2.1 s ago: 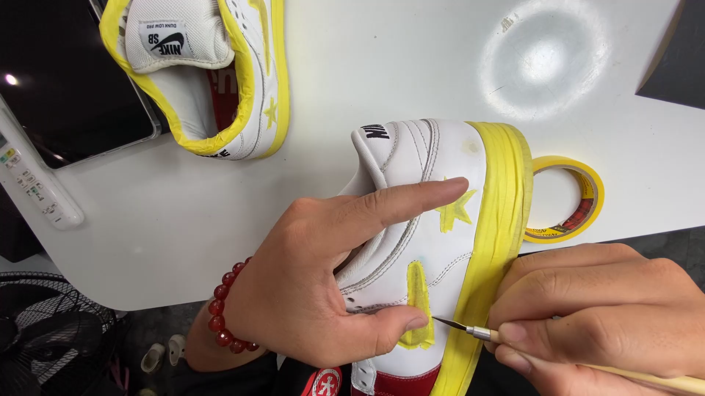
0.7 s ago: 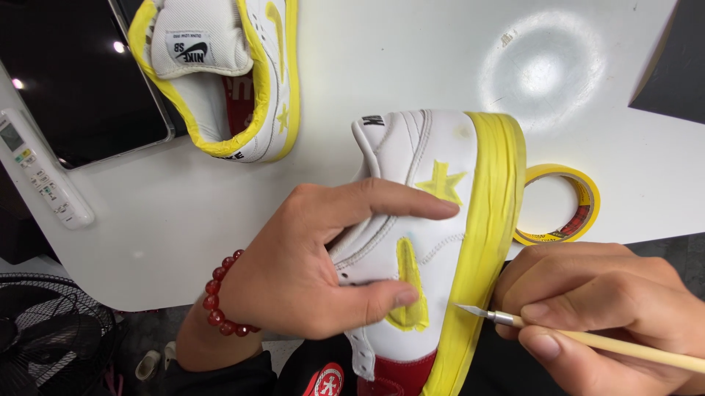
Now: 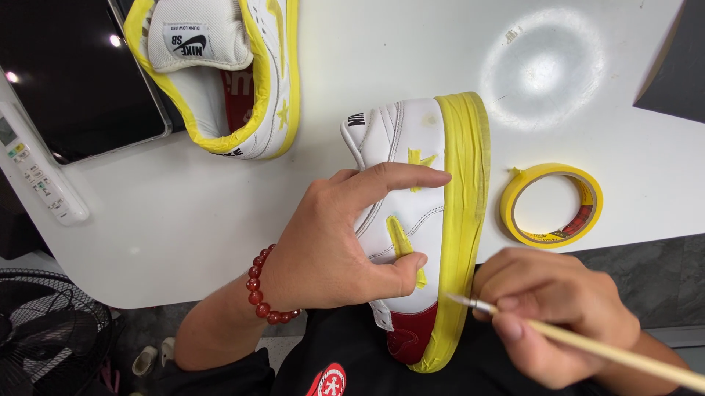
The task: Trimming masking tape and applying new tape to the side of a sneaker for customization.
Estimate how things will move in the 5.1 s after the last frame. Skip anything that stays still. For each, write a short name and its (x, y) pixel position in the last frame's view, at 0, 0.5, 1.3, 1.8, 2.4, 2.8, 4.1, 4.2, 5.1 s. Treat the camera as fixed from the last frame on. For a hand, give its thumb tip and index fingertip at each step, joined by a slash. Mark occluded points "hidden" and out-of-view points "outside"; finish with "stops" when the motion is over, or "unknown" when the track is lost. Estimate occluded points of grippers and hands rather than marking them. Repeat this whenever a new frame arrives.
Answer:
white sneaker with red toe and yellow-taped sole: (421, 225) (427, 227) (425, 212) (427, 210) stops
craft knife with wooden handle: (578, 342) (539, 350) (565, 293) (553, 318) (571, 297) (562, 284) (556, 286) (554, 287) (595, 273)
left hand: (413, 260)/(439, 182) (421, 264)/(443, 183) (416, 269)/(428, 253) (411, 266)/(417, 257) (417, 267)/(396, 260) (415, 265)/(399, 258) (419, 265)/(406, 250) (416, 265)/(412, 249) (430, 251)/(415, 256)
right hand: (502, 311)/(513, 305) (525, 352)/(490, 311) (516, 274)/(507, 266) (476, 278)/(489, 269) (499, 276)/(500, 268) (498, 270)/(496, 268) (496, 270)/(494, 270) (492, 270)/(490, 270) (551, 264)/(548, 262)

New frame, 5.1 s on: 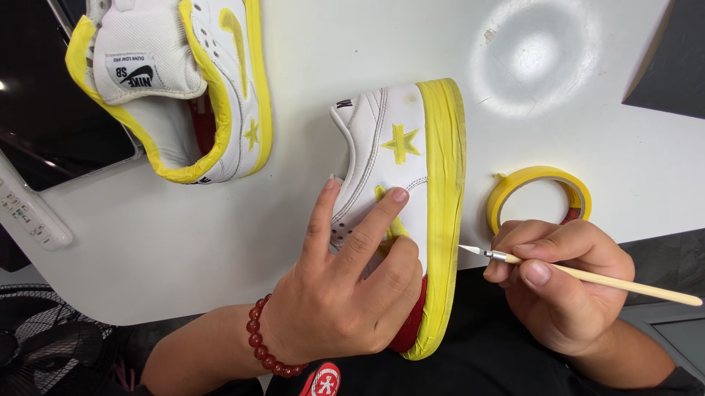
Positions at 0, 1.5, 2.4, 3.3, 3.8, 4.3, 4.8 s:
white sneaker with red toe and yellow-taped sole: (405, 215) (404, 212) (409, 210) (405, 210) (409, 204) (402, 177) (407, 196)
craft knife with wooden handle: (579, 274) (541, 289) (541, 291) (537, 287) (577, 257) (586, 256) (563, 259)
left hand: (408, 260)/(393, 266) (392, 277)/(402, 270) (404, 241)/(388, 175) (400, 244)/(387, 169) (400, 256)/(394, 264) (395, 245)/(396, 235) (402, 246)/(409, 243)
right hand: (535, 266)/(531, 263) (448, 276)/(470, 272) (456, 282)/(471, 275) (455, 277)/(475, 272) (540, 248)/(540, 243) (555, 247)/(556, 236) (474, 246)/(486, 245)

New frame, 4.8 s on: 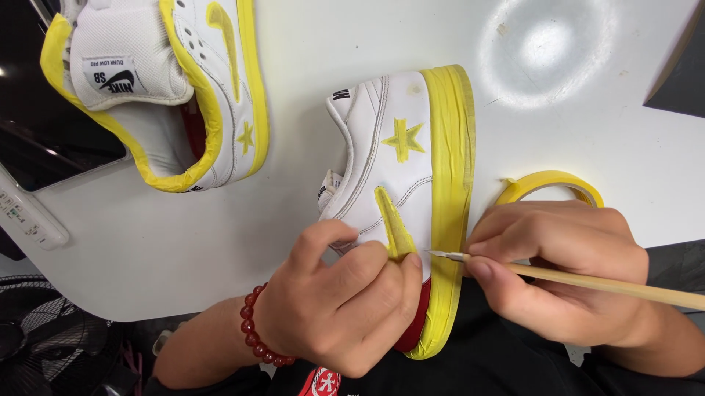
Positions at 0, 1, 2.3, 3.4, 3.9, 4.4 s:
white sneaker with red toe and yellow-taped sole: (404, 209) (400, 207) (402, 202) (405, 223) (397, 188) (393, 154)
craft knife with wooden handle: (573, 278) (564, 274) (556, 264) (498, 218) (602, 341) (602, 175)
left hand: (399, 263)/(406, 259) (389, 274)/(396, 259) (397, 274)/(400, 262) (377, 254)/(333, 162) (336, 209)/(333, 200) (354, 202)/(344, 202)
right hand: (477, 260)/(490, 260) (450, 277)/(476, 272) (463, 265)/(481, 267) (433, 205)/(443, 166) (657, 389)/(546, 229) (693, 143)/(517, 182)

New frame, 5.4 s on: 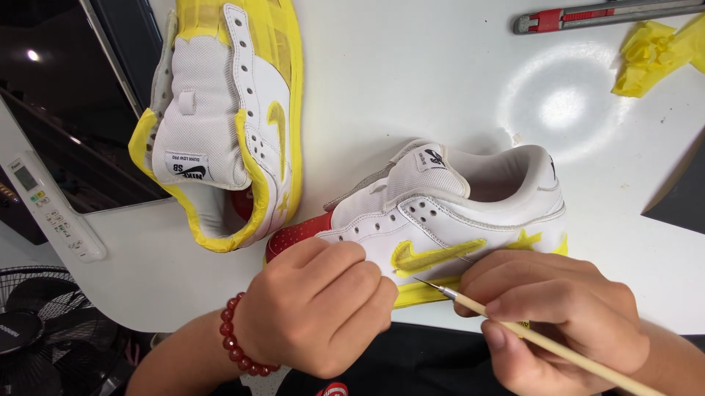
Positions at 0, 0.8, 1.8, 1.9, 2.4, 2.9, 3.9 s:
craft knife with wooden handle: (540, 341) (491, 327) (486, 329) (487, 332) (499, 328) (513, 325) (534, 314)
left hand: (375, 287)/(379, 278) (384, 269)/(378, 268) (386, 278)/(375, 283) (385, 283)/(374, 277) (388, 276)/(379, 269) (384, 292)/(392, 260) (373, 283)/(382, 258)
right hand: (488, 319)/(496, 307) (450, 312)/(466, 300) (446, 319)/(469, 305) (448, 319)/(476, 308) (464, 310)/(487, 306) (477, 308)/(492, 306) (489, 300)/(507, 303)

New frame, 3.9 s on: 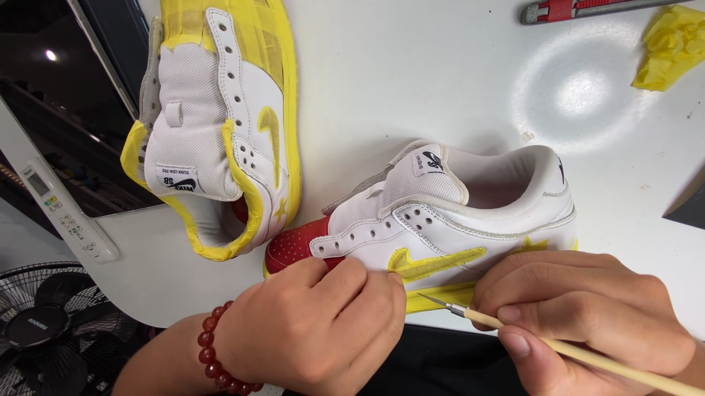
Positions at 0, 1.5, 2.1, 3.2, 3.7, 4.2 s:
white sneaker with red toe and yellow-taped sole: (430, 233) (454, 229) (458, 228) (450, 231) (448, 234) (444, 237)
craft knife with wooden handle: (553, 344) (506, 343) (503, 343) (507, 341) (500, 341) (500, 347)
left hand: (375, 300)/(384, 275) (399, 284)/(398, 275) (404, 281)/(403, 279) (391, 298)/(391, 285) (390, 295)/(387, 285) (385, 296)/(390, 288)
right hand: (501, 325)/(522, 328) (462, 320)/(486, 317) (454, 321)/(485, 317) (466, 325)/(499, 331) (456, 328)/(487, 324) (455, 331)/(484, 325)

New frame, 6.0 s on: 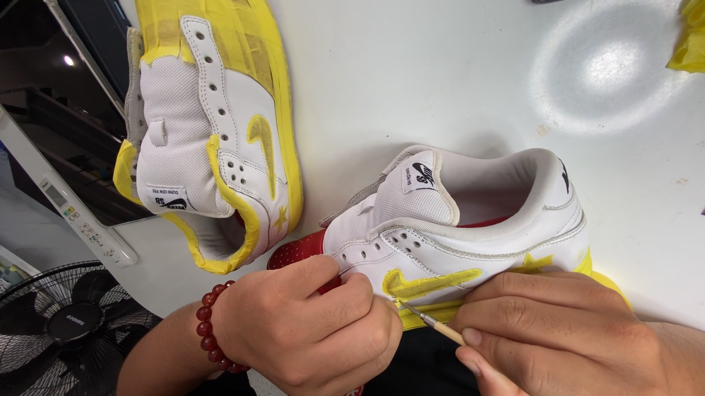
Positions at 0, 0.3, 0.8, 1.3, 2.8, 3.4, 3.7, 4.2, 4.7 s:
white sneaker with red toe and yellow-taped sole: (435, 244) (433, 245) (430, 243) (421, 243) (431, 241) (428, 243) (428, 245) (426, 243) (416, 251)
craft knife with wooden handle: (496, 363) (494, 365) (502, 365) (552, 370) (511, 370) (513, 372) (522, 372) (559, 368) (558, 361)
left hand: (377, 326)/(386, 304) (377, 328)/(385, 307) (376, 326)/(381, 310) (362, 319)/(381, 300) (392, 317)/(389, 302) (388, 322)/(385, 305) (386, 328)/(388, 308) (369, 304)/(378, 309) (382, 290)/(403, 258)
right hand: (452, 348)/(482, 342) (447, 350)/(481, 345) (455, 342)/(496, 349) (501, 340)/(535, 355) (453, 341)/(484, 344) (459, 344)/(490, 347) (474, 344)/(510, 352) (499, 337)/(535, 351) (533, 348)/(547, 336)

